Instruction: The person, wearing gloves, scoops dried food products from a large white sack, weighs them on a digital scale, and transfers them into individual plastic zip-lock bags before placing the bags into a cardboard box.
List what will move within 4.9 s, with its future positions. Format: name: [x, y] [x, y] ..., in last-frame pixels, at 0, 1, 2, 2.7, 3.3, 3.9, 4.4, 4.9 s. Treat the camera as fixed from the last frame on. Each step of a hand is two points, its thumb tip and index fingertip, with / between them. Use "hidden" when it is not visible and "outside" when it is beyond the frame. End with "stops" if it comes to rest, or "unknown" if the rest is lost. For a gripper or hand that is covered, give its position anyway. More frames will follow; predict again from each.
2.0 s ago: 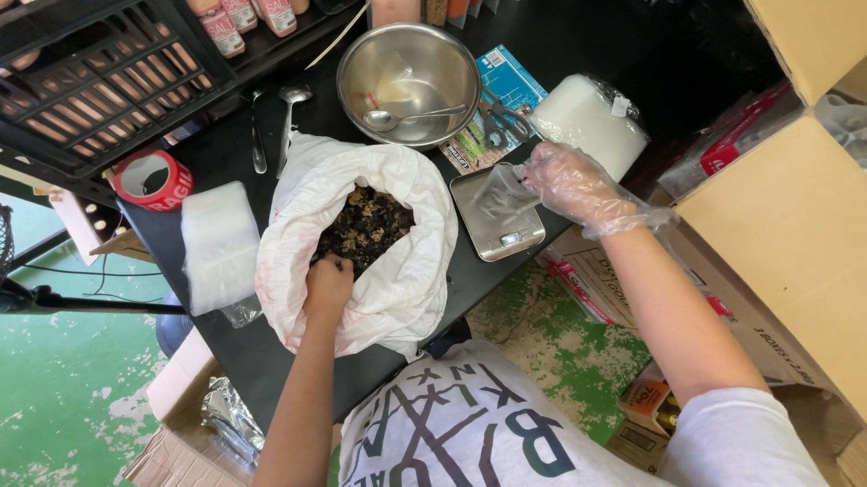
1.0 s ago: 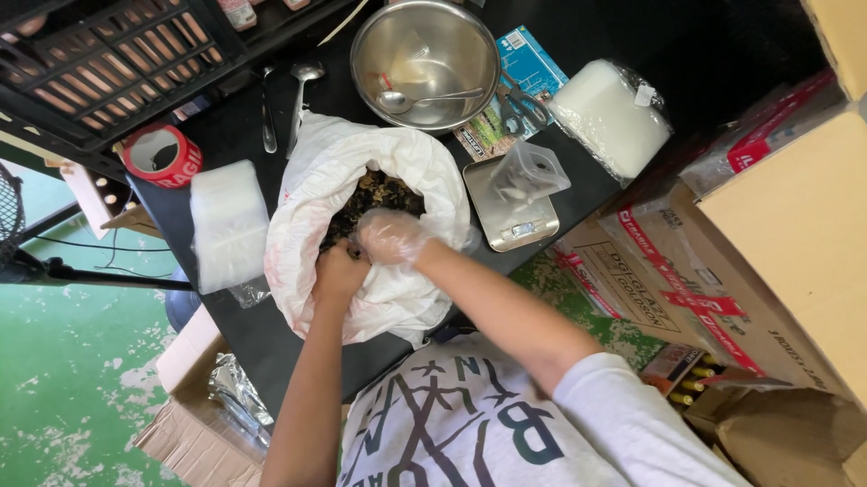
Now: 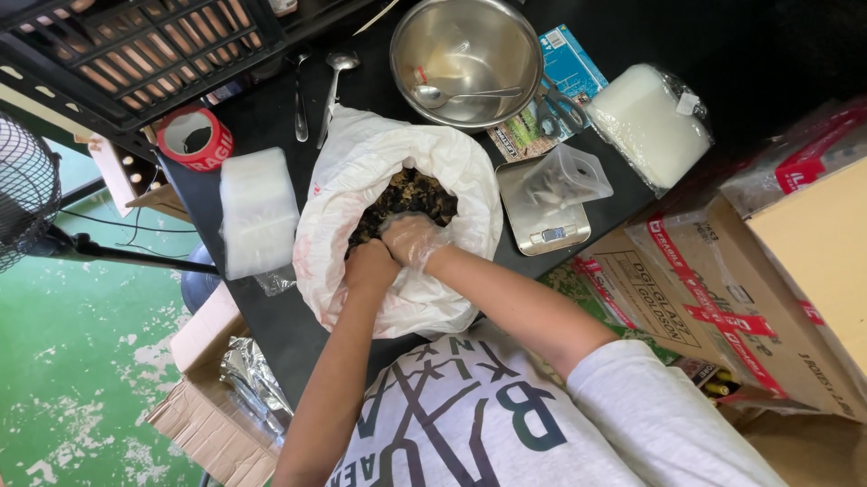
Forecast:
clear zip-lock bag: [562, 181] [562, 181] [567, 179] [571, 185] [568, 183] [539, 311] [538, 321] [534, 323]
left hand: [391, 259]/[384, 264] [394, 253]/[390, 246] [397, 252]/[391, 246] [398, 253]/[389, 250] [406, 245]/[395, 231] [565, 298]/[558, 294] [569, 289]/[560, 305] [542, 296]/[528, 315]
right hand: [397, 229]/[400, 245] [403, 245]/[409, 245] [592, 160]/[597, 152] [478, 181]/[485, 172] [580, 172]/[595, 160] [563, 275]/[556, 276] [523, 279]/[521, 265] [536, 283]/[564, 292]

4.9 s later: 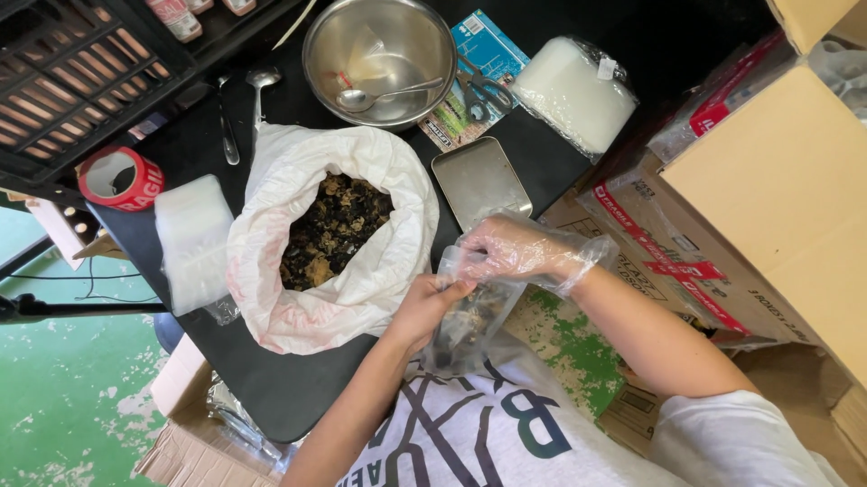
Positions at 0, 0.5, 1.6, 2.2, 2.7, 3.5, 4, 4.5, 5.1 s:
clear zip-lock bag: [469, 311] [470, 307] [524, 286] [571, 124] [558, 108] [852, 58] outside hidden hidden
left hand: [478, 283]/[466, 303] [467, 270]/[458, 302] [508, 266]/[514, 272] [534, 284]/[530, 263] [474, 278]/[472, 263] [785, 159]/[792, 64] [789, 143]/[838, 92] [555, 119]/[554, 70] [203, 291]/[207, 274]
right hand: [459, 273]/[486, 276] [490, 276]/[498, 282] [574, 251]/[569, 260] [590, 136]/[581, 148] [575, 118]/[585, 111] [862, 130]/[853, 137] [805, 109]/[837, 86] [559, 98]/[570, 67] [282, 276]/[287, 282]

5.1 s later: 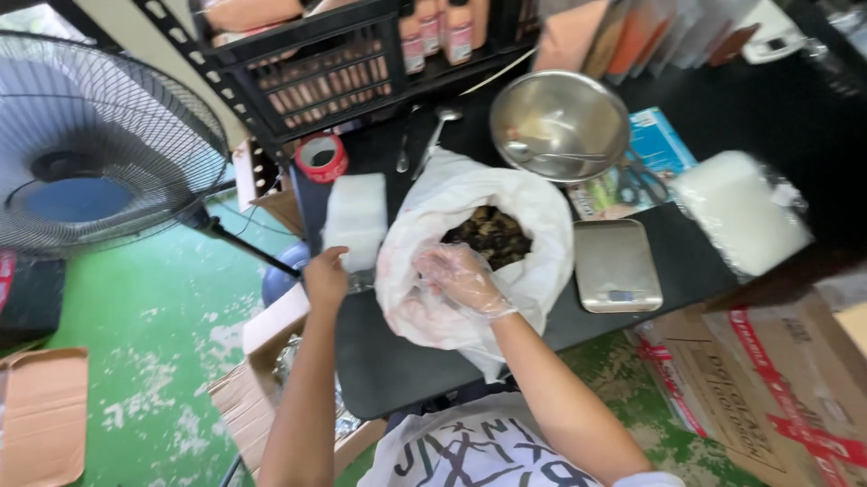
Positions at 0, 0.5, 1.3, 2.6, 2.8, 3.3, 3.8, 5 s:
clear zip-lock bag: hidden hidden [347, 310] [319, 403] [322, 470] outside outside outside
left hand: [334, 259]/[343, 247] [337, 270]/[350, 251] [353, 293]/[353, 291] [316, 415]/[313, 407] [321, 483]/outside outside outside outside
right hand: [415, 264]/[415, 271] [367, 298]/[364, 306] [330, 291]/[345, 307] [339, 399]/[340, 390] [369, 439]/[347, 436] outside outside outside

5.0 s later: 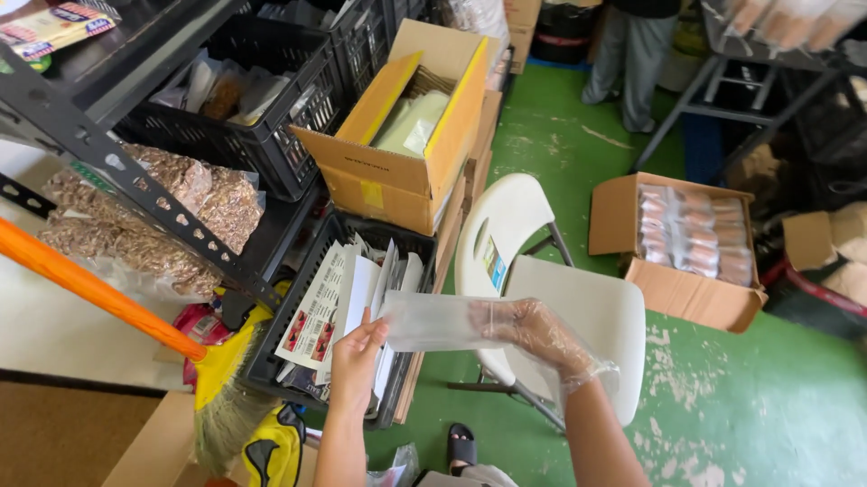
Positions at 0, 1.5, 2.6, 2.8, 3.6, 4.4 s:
clear zip-lock bag: [433, 321] outside outside outside outside outside
left hand: [386, 329]/[390, 320] outside/[320, 470] outside outside outside outside
right hand: [479, 332]/[464, 314] outside outside outside outside outside

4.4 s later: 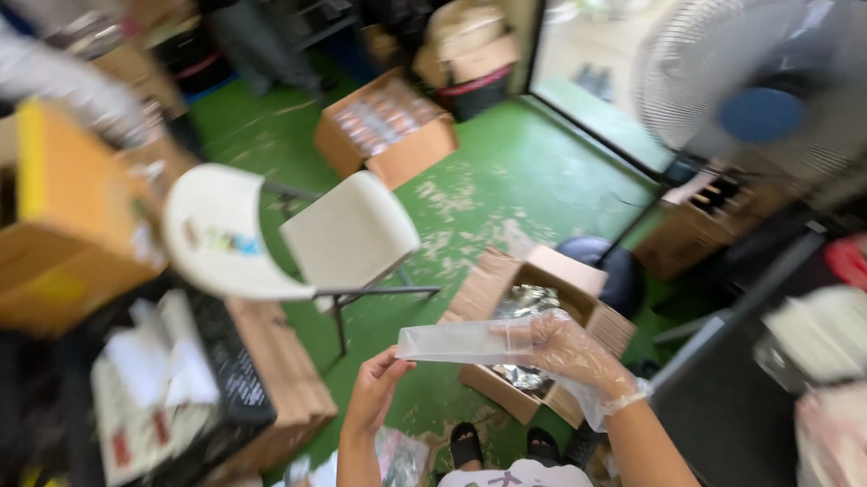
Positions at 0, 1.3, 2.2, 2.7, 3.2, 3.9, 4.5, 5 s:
clear zip-lock bag: [461, 342] outside outside outside outside outside outside outside
left hand: [410, 360]/[418, 350] outside outside outside outside outside outside outside
right hand: [500, 357]/[489, 335] outside outside outside outside outside outside outside

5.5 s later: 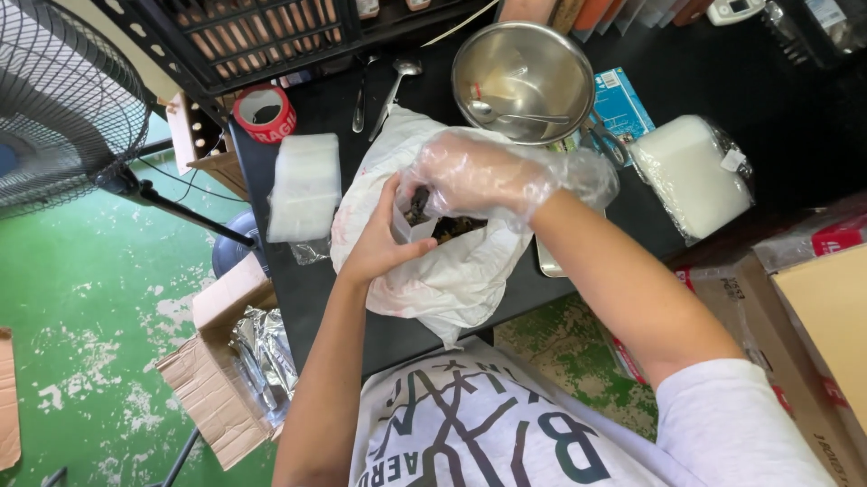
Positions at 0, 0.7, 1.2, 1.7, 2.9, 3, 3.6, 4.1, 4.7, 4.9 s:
clear zip-lock bag: [410, 223] [435, 287] [452, 320] [452, 322] [482, 313] [481, 311] [474, 301] [444, 284] [335, 264] [343, 268]
handful of dark dried food: [419, 204] [421, 263] hidden hidden hidden hidden hidden hidden hidden hidden
left hand: [434, 245]/[407, 170] [410, 231]/[465, 210] [444, 273]/[486, 257] [451, 272]/[478, 281] [480, 338]/[490, 300] [478, 333]/[489, 296] [475, 329]/[480, 293] [448, 316]/[449, 283] [371, 266]/[345, 265] [373, 273]/[350, 269]
right hand: [428, 213]/[414, 205] [433, 234]/[419, 230] [443, 277]/[447, 274] [445, 279]/[458, 275] [498, 266]/[496, 270] [496, 268]/[495, 271] [480, 263]/[495, 264] [439, 250]/[438, 256] [400, 240]/[409, 222] [385, 257]/[397, 216]

